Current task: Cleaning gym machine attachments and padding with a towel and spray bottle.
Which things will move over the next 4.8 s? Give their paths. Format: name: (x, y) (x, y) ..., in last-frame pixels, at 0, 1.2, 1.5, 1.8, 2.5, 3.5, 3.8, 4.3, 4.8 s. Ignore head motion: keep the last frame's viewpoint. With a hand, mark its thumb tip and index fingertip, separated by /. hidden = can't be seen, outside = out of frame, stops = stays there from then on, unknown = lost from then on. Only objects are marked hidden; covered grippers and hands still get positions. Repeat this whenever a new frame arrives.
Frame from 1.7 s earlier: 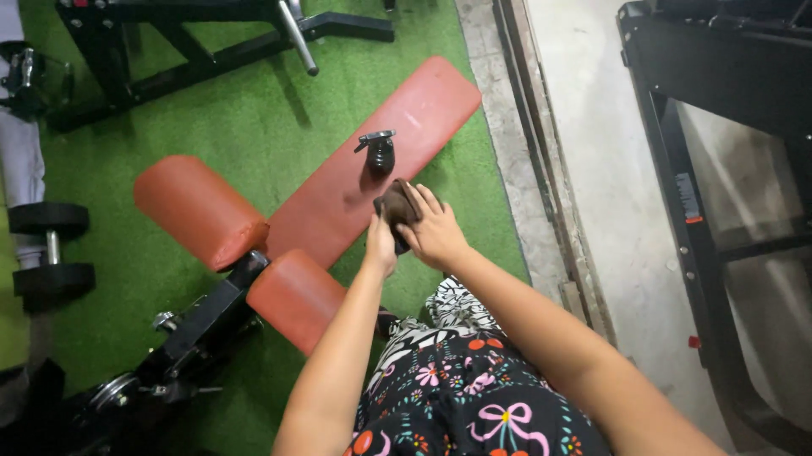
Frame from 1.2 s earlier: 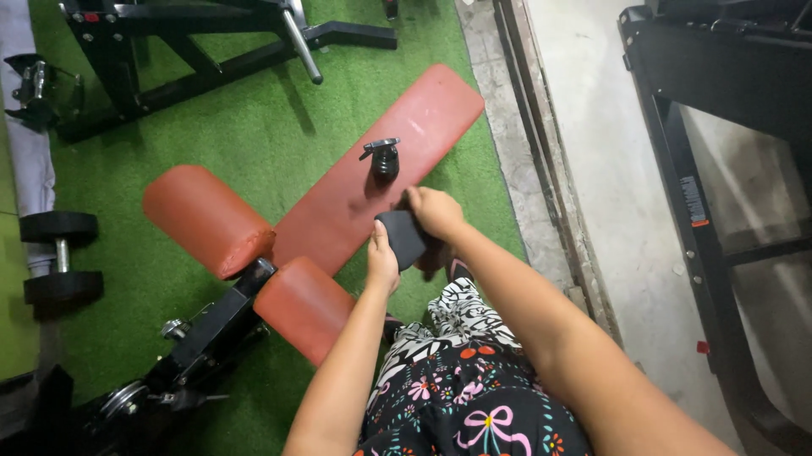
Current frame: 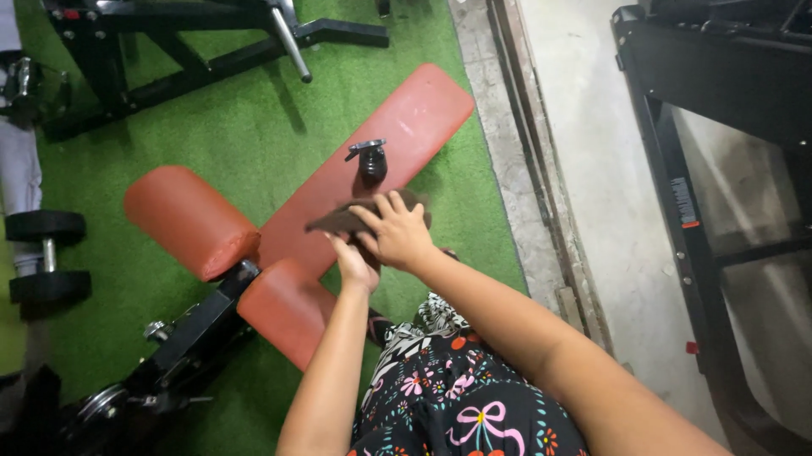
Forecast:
brown towel: (365, 217) (374, 269) (386, 264) (379, 211) (369, 240) (378, 215) (388, 226) (383, 229) (260, 187)
black wide-grip pulldown attachment: (365, 251) (345, 265) (344, 264) (352, 259) (366, 246) (366, 237) (374, 245) (356, 226) (242, 190)
left hand: (333, 231)/(364, 214) (318, 246)/(306, 255) (319, 259)/(304, 260) (335, 259)/(318, 253) (343, 263)/(330, 256) (341, 229)/(336, 237) (361, 229)/(353, 235) (293, 157)/(352, 149) (267, 229)/(204, 138)
right hand: (361, 237)/(354, 206) (358, 228)/(346, 239) (365, 238)/(367, 235) (339, 248)/(341, 252) (352, 251)/(363, 251) (396, 252)/(367, 235) (396, 255)/(385, 246) (366, 226)/(373, 211) (181, 156)/(188, 147)

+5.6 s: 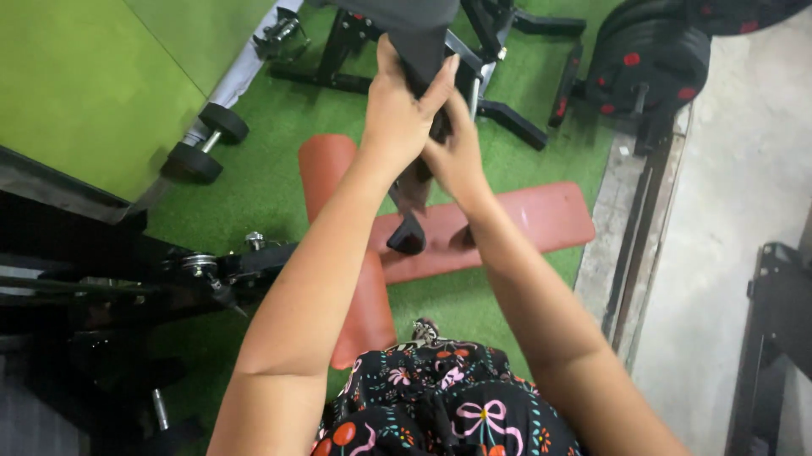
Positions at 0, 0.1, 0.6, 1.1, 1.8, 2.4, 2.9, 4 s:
brown towel: (419, 171) (418, 169) (438, 165) (411, 200) (399, 184) (437, 174) (369, 98) (430, 179)
black wide-grip pulldown attachment: (425, 114) (415, 107) (411, 104) (412, 99) (398, 108) (413, 111) (440, 88) (392, 118)
left hand: (454, 67)/(415, 41) (448, 59)/(412, 40) (431, 81)/(396, 47) (454, 88)/(421, 49) (442, 68)/(423, 20) (443, 60)/(432, 6) (479, 38)/(469, 23) (418, 113)/(399, 116)
right hand: (411, 128)/(426, 87) (410, 155)/(423, 110) (449, 118)/(417, 71) (411, 165)/(399, 169) (405, 168)/(424, 159) (388, 191)/(385, 170) (372, 148)/(376, 113) (447, 152)/(439, 139)

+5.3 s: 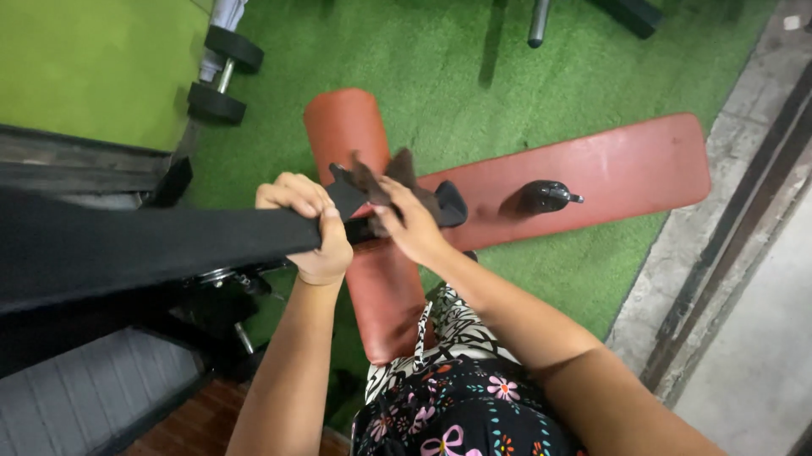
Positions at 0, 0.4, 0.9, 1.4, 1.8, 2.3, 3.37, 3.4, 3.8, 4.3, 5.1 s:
brown towel: (396, 190) (439, 220) (422, 191) (444, 195) (443, 150) (458, 175) (462, 209) (463, 207) (458, 197) (473, 207) (452, 220)
black wide-grip pulldown attachment: (311, 228) (336, 226) (366, 200) (368, 195) (371, 184) (372, 170) (480, 155) (480, 151) (477, 146) (449, 150) (473, 165)
left hand: (327, 204)/(303, 205) (355, 204)/(332, 204) (396, 174)/(380, 165) (394, 180)/(381, 169) (391, 176)/(378, 170) (389, 165)/(378, 154) (508, 173)/(486, 143) (509, 171)/(488, 142) (495, 159)/(473, 129) (471, 165)/(454, 135) (480, 192)/(459, 164)
right hand: (379, 207)/(378, 182) (441, 198)/(438, 198) (426, 196)/(419, 195) (463, 195)/(464, 193) (447, 183)/(442, 173) (469, 221)/(455, 206) (438, 236)/(429, 208) (440, 237)/(430, 208) (448, 238)/(445, 226) (487, 240)/(487, 228) (467, 221)/(471, 199)

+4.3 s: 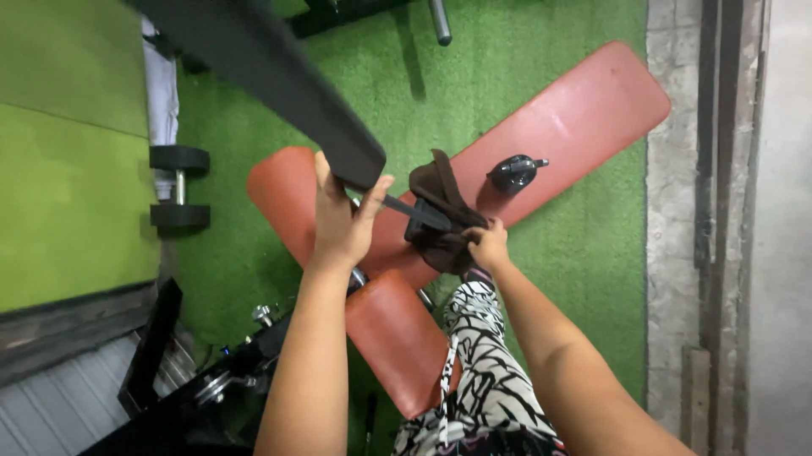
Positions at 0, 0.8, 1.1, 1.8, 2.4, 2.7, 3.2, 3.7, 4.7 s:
brown towel: (444, 218) (421, 236) (418, 236) (230, 328) (260, 193) (311, 244) (306, 279) (303, 237) (389, 286)
black wide-grip pulldown attachment: (362, 175) (390, 180) (405, 205) (298, 261) (149, 310) (71, 383) (123, 403) (235, 370) (181, 397)
left hand: (390, 180)/(361, 158) (409, 205)/(377, 185) (414, 228)/(379, 200) (359, 247)/(349, 225) (65, 433)/outside (30, 347)/outside (154, 369)/outside (265, 365)/(94, 265) (197, 383)/(2, 305)
right hand: (471, 244)/(466, 233) (433, 236)/(429, 212) (422, 237)/(413, 213) (144, 385)/(144, 313) (238, 256)/(220, 202) (266, 276)/(266, 226) (245, 306)/(227, 243) (340, 261)/(356, 226) (373, 290)/(377, 264)

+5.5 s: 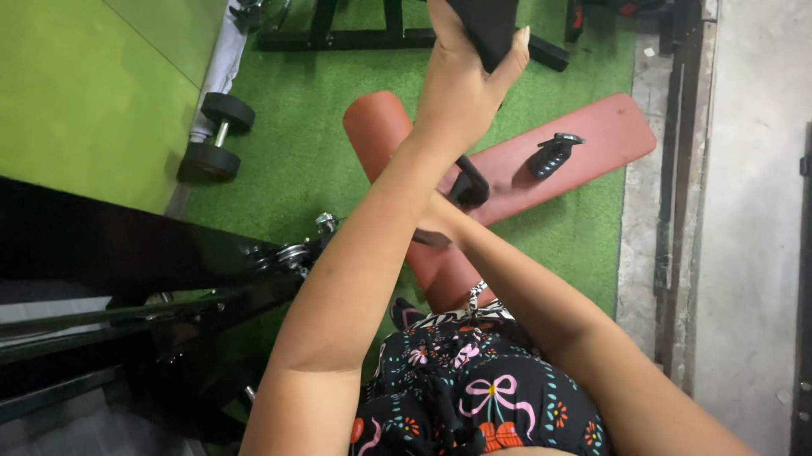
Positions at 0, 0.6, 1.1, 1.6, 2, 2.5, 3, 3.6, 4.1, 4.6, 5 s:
brown towel: (431, 237) (394, 208) stops
black wide-grip pulldown attachment: (482, 82) (471, 70) (511, 70) (568, 84) (569, 150) (654, 269) (607, 304) (513, 360) (505, 360) (479, 348) (486, 373)
left hand: (526, 36)/outside (503, 28)/outside (564, 33)/outside (606, 62)/(565, 34) (607, 130)/(591, 120) (714, 286)/(709, 260) (654, 342)/(617, 316) (535, 360)/(520, 351) (518, 351)/(509, 343) (497, 341)/(467, 344) (469, 403)/(460, 384)
right hand: (390, 198)/(390, 176) (468, 161)/(476, 152) (479, 107)/(479, 74) (529, 118)/(531, 83) (538, 173)/(531, 155) (595, 263)/(570, 249) (563, 331)/(553, 317) (515, 372)/(491, 371) (511, 334)/(498, 346) (445, 333)/(437, 324) (452, 364)/(441, 357)

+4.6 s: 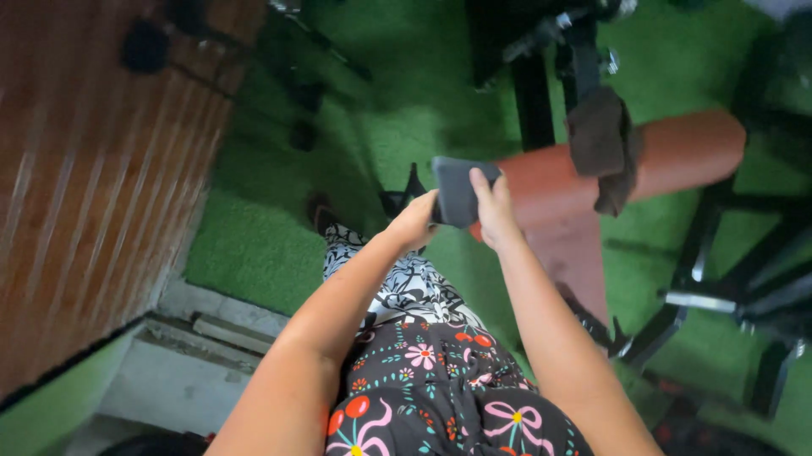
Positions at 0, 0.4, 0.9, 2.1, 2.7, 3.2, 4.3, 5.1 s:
black wide-grip pulldown attachment: (444, 205) (422, 206) (357, 206) (95, 162) (71, 125) (63, 113) (55, 114) (36, 124)
left hand: (444, 226)/(451, 193) (399, 179)/(412, 175) (342, 187)/(342, 198) (64, 161)/(102, 166) (32, 121)/(66, 123) (40, 115)/(70, 115) (34, 118)/(77, 121) (18, 123)/(59, 128)
right hand: (477, 171)/(478, 166) (448, 170)/(447, 162) (371, 208)/(361, 196) (75, 115)/(108, 150) (41, 80)/(87, 98) (20, 73)/(48, 82) (12, 147)/(19, 74) (34, 162)/(19, 74)

